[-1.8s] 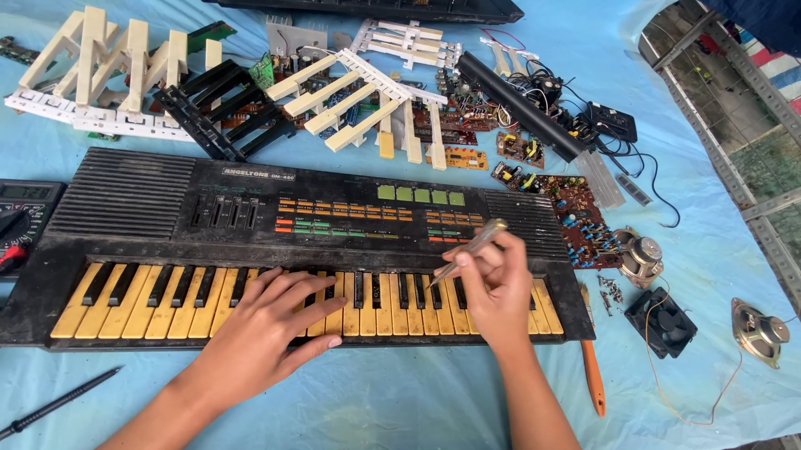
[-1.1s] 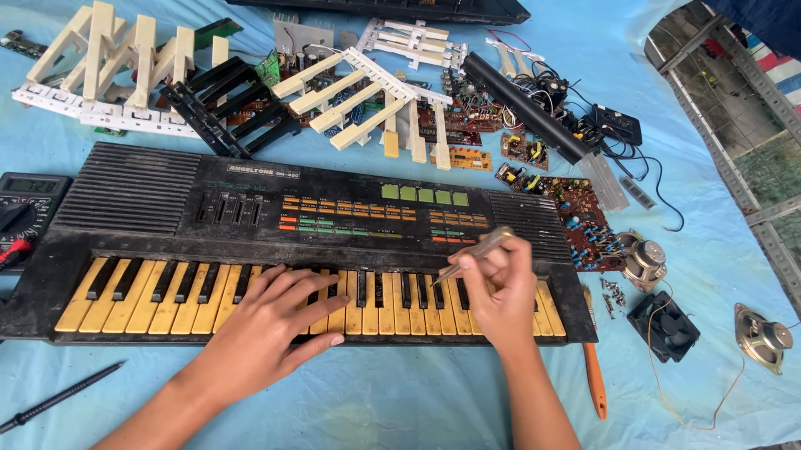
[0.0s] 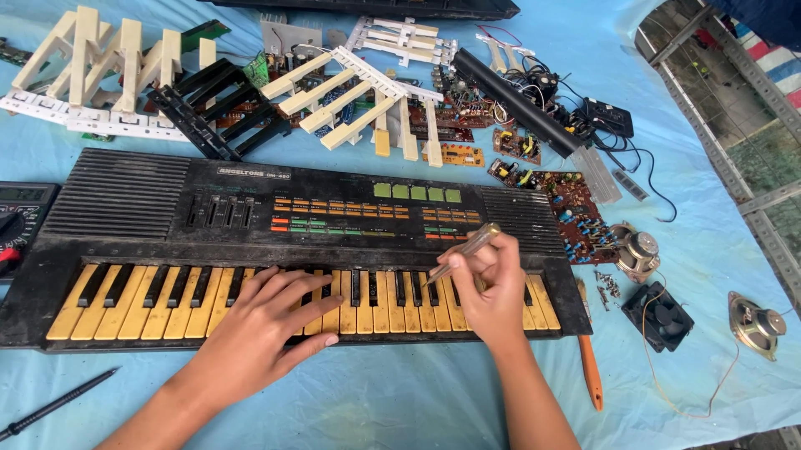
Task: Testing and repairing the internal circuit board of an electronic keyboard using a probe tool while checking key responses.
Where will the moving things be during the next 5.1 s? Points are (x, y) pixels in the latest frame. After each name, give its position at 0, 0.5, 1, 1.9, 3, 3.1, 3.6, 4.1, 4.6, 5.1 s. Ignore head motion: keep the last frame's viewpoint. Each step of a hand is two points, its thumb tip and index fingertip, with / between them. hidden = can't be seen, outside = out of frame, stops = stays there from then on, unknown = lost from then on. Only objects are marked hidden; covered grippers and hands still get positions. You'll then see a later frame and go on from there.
left hand: (333, 340)/(341, 302) (333, 339)/(342, 303) (332, 339)/(341, 302) (333, 341)/(333, 307) (332, 345)/(341, 321) stops

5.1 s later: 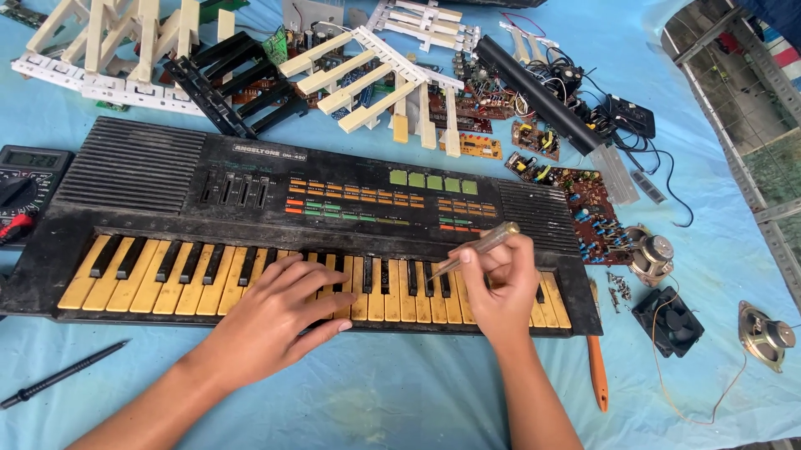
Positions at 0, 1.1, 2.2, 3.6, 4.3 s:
clear-handled tester screwdriver: (476, 249) (478, 247) (467, 247) (454, 254) (503, 247)
right hand: (462, 251)/(480, 243) (467, 250)/(487, 240) (461, 250)/(481, 244) (453, 255)/(472, 246) (485, 246)/(505, 237)

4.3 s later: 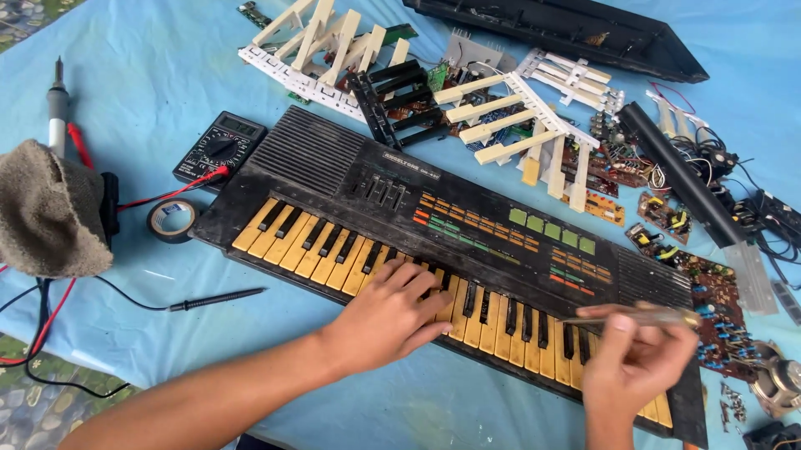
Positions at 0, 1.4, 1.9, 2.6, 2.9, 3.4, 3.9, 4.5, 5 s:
clear-handled tester screwdriver: (632, 320) (554, 401) (534, 404) (523, 406) (541, 401) (473, 410) (456, 410) (521, 423) (653, 423)
left hand: (450, 339)/(449, 313) (331, 313)/(305, 249) (340, 323)/(314, 256) (343, 331)/(313, 232) (354, 327)/(330, 267) (433, 383)/(403, 320) (451, 380)/(433, 322) (455, 399)/(466, 331) (450, 383)/(459, 328)
right hand: (610, 312)/(636, 310) (564, 380)/(574, 354) (551, 413)/(552, 363) (530, 405)/(530, 359) (551, 404)/(540, 368) (482, 393)/(478, 359) (470, 400)/(467, 349) (534, 413)/(534, 368) (626, 401)/(610, 396)

